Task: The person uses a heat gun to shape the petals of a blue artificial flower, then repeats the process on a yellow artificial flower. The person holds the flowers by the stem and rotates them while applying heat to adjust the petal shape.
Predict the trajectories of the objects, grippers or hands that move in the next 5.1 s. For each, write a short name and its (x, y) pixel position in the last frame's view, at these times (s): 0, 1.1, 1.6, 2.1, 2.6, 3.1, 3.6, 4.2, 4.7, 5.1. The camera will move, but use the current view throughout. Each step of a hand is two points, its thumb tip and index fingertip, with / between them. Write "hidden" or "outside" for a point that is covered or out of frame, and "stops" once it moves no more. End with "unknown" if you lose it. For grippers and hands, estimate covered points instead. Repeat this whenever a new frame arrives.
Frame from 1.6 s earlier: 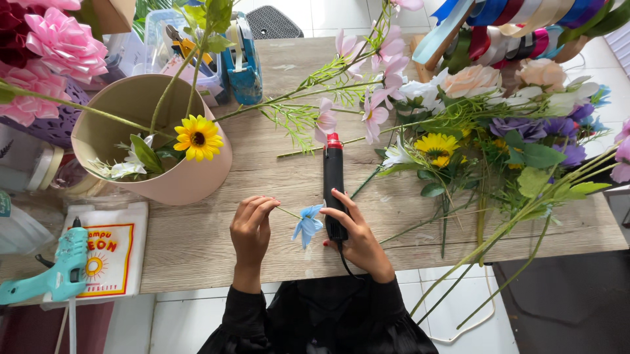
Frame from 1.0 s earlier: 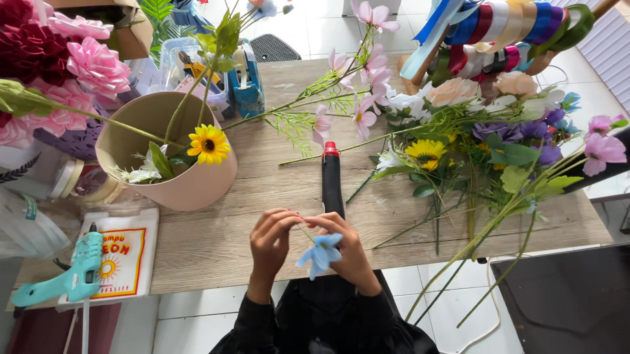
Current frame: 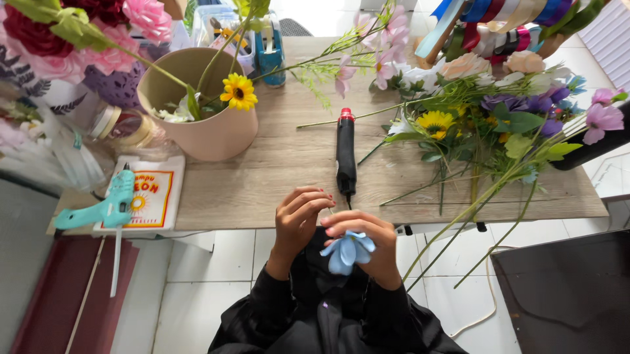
blue artificial flower: (346, 250) (291, 196) (297, 193) (294, 181) (301, 169) (312, 157) (320, 161) (319, 154) (307, 135) (302, 151)
black heat gun with red nozzle: (345, 152) (345, 152) (345, 152) (345, 152) (345, 152) (345, 152) (345, 152) (345, 152) (343, 157) (379, 146)
left hand: (322, 198)/(334, 205) (291, 182)/(291, 189) (292, 189)/(295, 190) (283, 170)/(291, 176) (287, 162)/(295, 164) (293, 153)/(304, 153) (305, 157)/(310, 157) (304, 143)/(308, 144) (310, 152)/(308, 149) (299, 162)/(299, 151)
right hand: (318, 240)/(327, 235) (268, 202)/(274, 178) (265, 203)/(276, 171) (324, 207)/(283, 182) (332, 190)/(293, 161) (349, 162)/(320, 153) (322, 159)/(306, 150) (367, 147)/(355, 132) (350, 183)/(327, 170) (375, 167)/(393, 155)

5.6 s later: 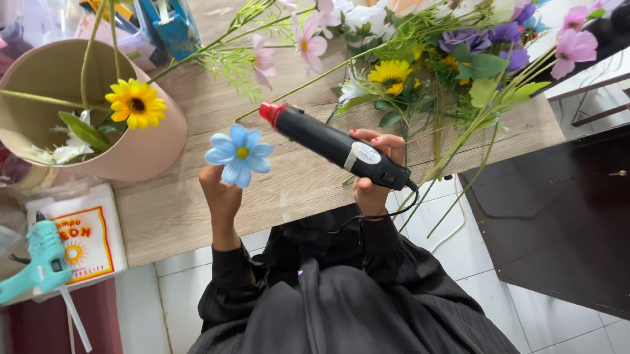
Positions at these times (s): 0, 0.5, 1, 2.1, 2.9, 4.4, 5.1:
blue artificial flower: (240, 153) (246, 152) (251, 144) (255, 153) (252, 154) (253, 162) (256, 165)
black heat gun with red nozzle: (337, 148) (363, 168) (369, 197) (365, 199) (361, 202) stops
left hand: (250, 161)/(243, 150) (233, 153)/(235, 154) (220, 145)/(230, 143) (214, 143)/(226, 143) (216, 143)/(226, 146) (218, 147)/(230, 150) (223, 147)/(233, 151)
right hand: (362, 189)/(376, 146) (423, 218)/(421, 177) (431, 237)/(426, 195) (431, 234)/(423, 194) (416, 236)/(412, 193) (434, 240)/(421, 187) (439, 267)/(401, 202)

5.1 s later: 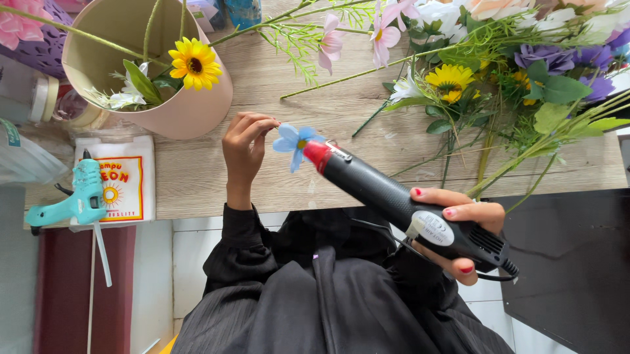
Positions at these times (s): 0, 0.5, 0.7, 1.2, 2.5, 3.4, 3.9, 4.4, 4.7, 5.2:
blue artificial flower: (297, 145) (299, 146) (296, 145) (292, 147) (355, 163) (335, 160) (278, 116) (165, 72) (164, 93) (123, 113)
black heat gun with red nozzle: (402, 205) (397, 210) (397, 203) (392, 155) (355, 117) stops
left hand: (269, 120)/(278, 126) (269, 122)/(278, 126) (265, 121)/(276, 126) (267, 124)/(278, 130) (339, 142)/(341, 146) (324, 149)/(325, 151) (256, 148)/(250, 135) (216, 141)/(200, 126) (217, 143)/(205, 131) (223, 147)/(214, 136)
right hand: (475, 290)/(444, 213) (478, 295)/(449, 224) (465, 259)/(442, 206) (383, 217)/(405, 179) (360, 159)/(361, 140) (332, 156)/(339, 150) (289, 117)/(300, 121) (184, 76)/(190, 70) (189, 101)/(194, 100) (247, 119)/(241, 109)

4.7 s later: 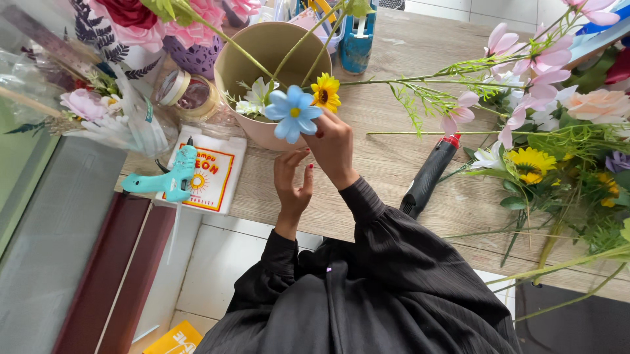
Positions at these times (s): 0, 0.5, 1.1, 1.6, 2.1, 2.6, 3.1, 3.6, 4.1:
blue artificial flower: (293, 113) (262, 119) stops
small sprig of white and pale green blossoms: hidden hidden hidden hidden (543, 192) (538, 193) (503, 202) (490, 208) (377, 124)
left hand: (311, 163)/(308, 151) (313, 168)/(311, 157) (417, 190)/(420, 184) (455, 205)/(464, 205) (467, 215)/(477, 215) (507, 215)/(514, 209) (495, 205)/(490, 206) (461, 203)/(463, 200) (302, 179)/(300, 167)
right hand: (300, 121)/(305, 122) (355, 152)/(355, 143) (526, 216)/(538, 206) (506, 215)/(511, 210) (532, 221)/(532, 219) (494, 213)/(494, 207) (464, 213)/(470, 208) (462, 200)/(471, 206) (352, 115)/(358, 102)

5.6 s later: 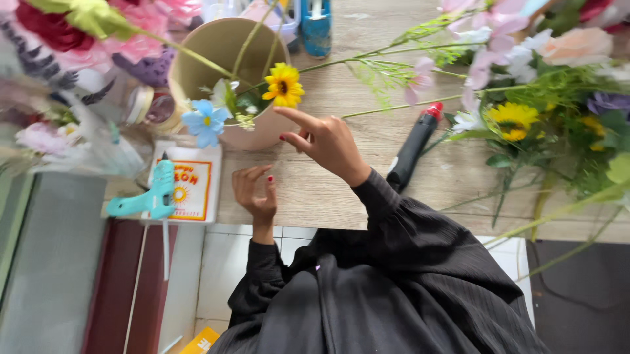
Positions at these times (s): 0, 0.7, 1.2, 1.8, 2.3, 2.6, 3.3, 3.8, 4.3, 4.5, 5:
black heat gun with red nozzle: (413, 148) (413, 148) (413, 148) (413, 148) (413, 148) (413, 148) (413, 148) (413, 148) (413, 148) (413, 148) (426, 136)
yellow artificial flower stem with two blooms: (513, 120) (513, 120) (522, 122) (499, 120) (481, 103) (489, 94) (473, 119) (462, 131) (456, 180) (443, 199) (375, 184)
white artificial lily with green leaf: (469, 121) (469, 121) (487, 129) (495, 126) (496, 120) (494, 121) (480, 123) stops
left hand: (273, 176)/(271, 165) (410, 186)/(408, 173) (439, 189)/(442, 186) (483, 172)/(493, 142) (472, 170)/(479, 131) (449, 170)/(460, 126) (425, 185)/(439, 153) (418, 196)/(422, 165) (383, 194)/(386, 166) (367, 185)/(387, 193) (355, 172)/(342, 177)
right hand: (284, 135)/(279, 108) (504, 166)/(517, 163) (509, 174)/(514, 174) (456, 173)/(456, 169) (456, 185)/(469, 163) (464, 195)/(459, 181) (447, 180)/(470, 161) (524, 175)/(518, 143) (428, 214)/(439, 174) (405, 192)/(403, 171) (402, 167)/(407, 148)

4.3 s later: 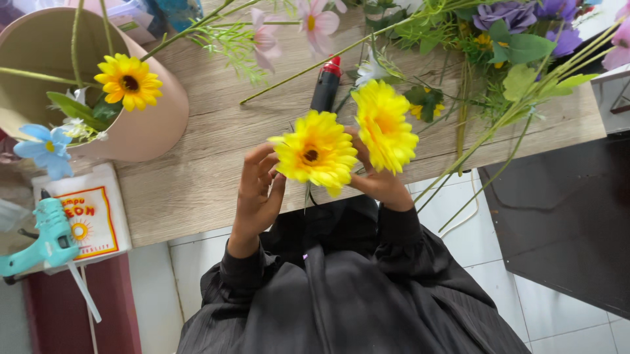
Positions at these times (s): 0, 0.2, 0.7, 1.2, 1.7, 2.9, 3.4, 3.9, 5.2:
black heat gun with red nozzle: (325, 96) (325, 96) (318, 99) (321, 117) (409, 154) (389, 180) (383, 208) (395, 207) (374, 222)
yellow artificial flower stem with two blooms: (345, 143) (331, 167) (276, 164) (280, 142) (288, 141) (276, 145) (282, 145) (289, 154) (273, 153)
left hand: (283, 174)/(272, 145) (264, 168)/(285, 173) (255, 156)/(245, 165) (233, 159)/(252, 147) (260, 148)/(255, 149) (252, 145)/(249, 146) (252, 147)/(253, 143) (263, 158)/(257, 154) (258, 138)/(260, 140)
right hand: (342, 180)/(342, 137) (300, 167)/(292, 146) (304, 138)/(302, 117) (320, 140)/(316, 106) (423, 192)/(449, 152) (471, 228)/(442, 180) (453, 253)/(434, 208) (464, 271)/(443, 210) (438, 280)/(424, 230)

